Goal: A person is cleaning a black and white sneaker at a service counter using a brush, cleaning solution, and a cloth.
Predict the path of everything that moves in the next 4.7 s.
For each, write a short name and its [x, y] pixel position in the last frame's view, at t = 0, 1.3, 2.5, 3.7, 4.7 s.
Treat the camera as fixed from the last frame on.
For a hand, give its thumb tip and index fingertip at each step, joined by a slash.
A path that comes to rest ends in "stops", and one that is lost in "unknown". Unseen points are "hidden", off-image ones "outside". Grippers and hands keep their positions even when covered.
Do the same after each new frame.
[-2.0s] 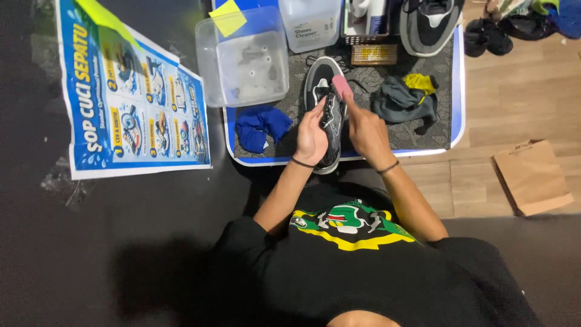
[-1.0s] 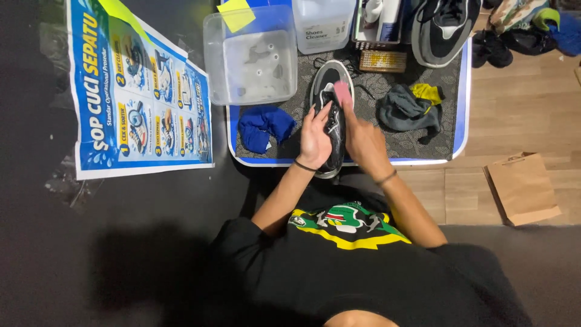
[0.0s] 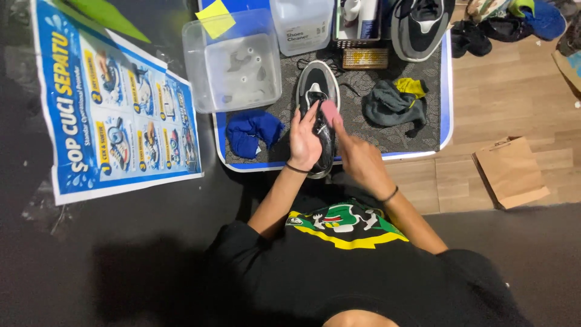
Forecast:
pink scrub brush: [336, 123] [335, 93] [336, 149] [332, 115] [340, 135]
left hand: [298, 110]/[319, 100] [294, 111]/[316, 101] [291, 113]/[315, 102] [282, 115]/[316, 101] [285, 114]/[317, 101]
right hand: [342, 148]/[335, 121] [342, 113]/[334, 91] [345, 171]/[334, 148] [342, 138]/[329, 116] [346, 157]/[340, 132]

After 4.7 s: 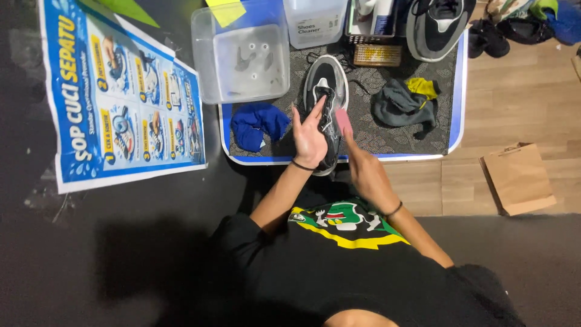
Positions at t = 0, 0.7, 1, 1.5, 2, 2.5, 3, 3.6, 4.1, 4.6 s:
pink scrub brush: [347, 132] [344, 124] [344, 139] [342, 157] [344, 143] [383, 141] [374, 133] stops
grey and yellow cloth: [406, 103] [406, 103] [406, 103] [406, 103] [406, 103] [406, 103] [407, 99] [382, 86] [341, 86] [347, 98]
left hand: [292, 107]/[324, 95] [290, 106]/[321, 94] [292, 105]/[323, 94] [287, 105]/[324, 91] [287, 106]/[325, 93] [310, 105]/[324, 93] [312, 108]/[327, 93] [314, 109]/[328, 95] [309, 110]/[326, 95] [305, 107]/[328, 95]
right hand: [351, 154]/[346, 128] [350, 152]/[343, 126] [354, 163]/[341, 142] [354, 176]/[340, 158] [349, 160]/[343, 138] [383, 150]/[379, 137] [402, 111]/[421, 98] [393, 97]/[406, 85] [350, 91]/[335, 79] [356, 109]/[343, 107]

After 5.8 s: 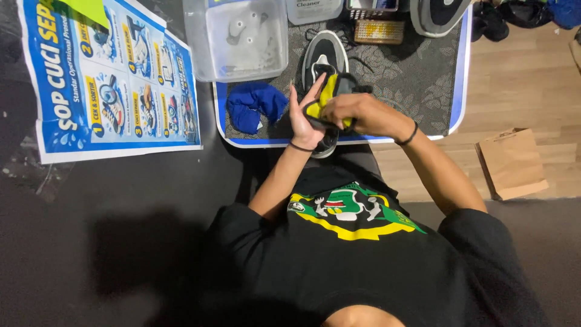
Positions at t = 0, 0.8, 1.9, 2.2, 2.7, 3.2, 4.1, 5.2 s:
grey and yellow cloth: [336, 98] [338, 93] [344, 78] [341, 83] [318, 99] [353, 81] [352, 92] [335, 106]
left hand: [290, 86]/[325, 73] [290, 86]/[325, 72] [291, 82]/[327, 70] [290, 84]/[326, 71] [288, 83]/[322, 70] [313, 98]/[330, 90] [305, 95]/[326, 90] [306, 96]/[324, 86]
right hand: [343, 123]/[341, 129] [342, 120]/[340, 126] [357, 91]/[348, 94] [351, 94]/[342, 96] [332, 103]/[324, 101] [354, 95]/[360, 82] [354, 109]/[352, 84] [344, 122]/[337, 101]

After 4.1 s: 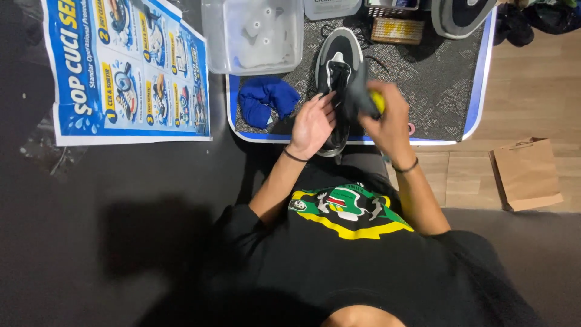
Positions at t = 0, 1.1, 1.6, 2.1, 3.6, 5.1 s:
pink scrub brush: [392, 119] [392, 119] [392, 119] [392, 119] [392, 119] [389, 107]
grey and yellow cloth: [363, 94] [346, 107] [349, 93] [351, 69] [360, 122] [431, 82]
left hand: [316, 96]/[337, 91] [317, 96]/[336, 87] [317, 97]/[336, 86] [319, 96]/[337, 84] [346, 143]/[341, 135] [344, 140]/[338, 136]
right hand: [365, 112]/[364, 87] [354, 124]/[348, 102] [355, 111]/[348, 91] [360, 80]/[356, 63] [358, 139]/[358, 129] [394, 126]/[404, 111]

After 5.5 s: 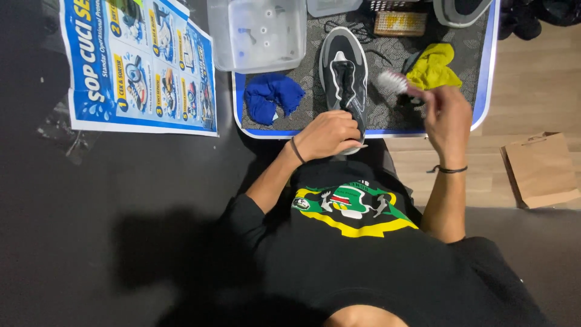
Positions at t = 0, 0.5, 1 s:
pink scrub brush: [407, 89] [289, 43] [262, 43]
left hand: [364, 145]/[356, 139] [354, 150]/[343, 141] [360, 146]/[345, 143]
right hand: [426, 93]/[427, 99] [308, 41]/[316, 51] [269, 55]/[279, 58]

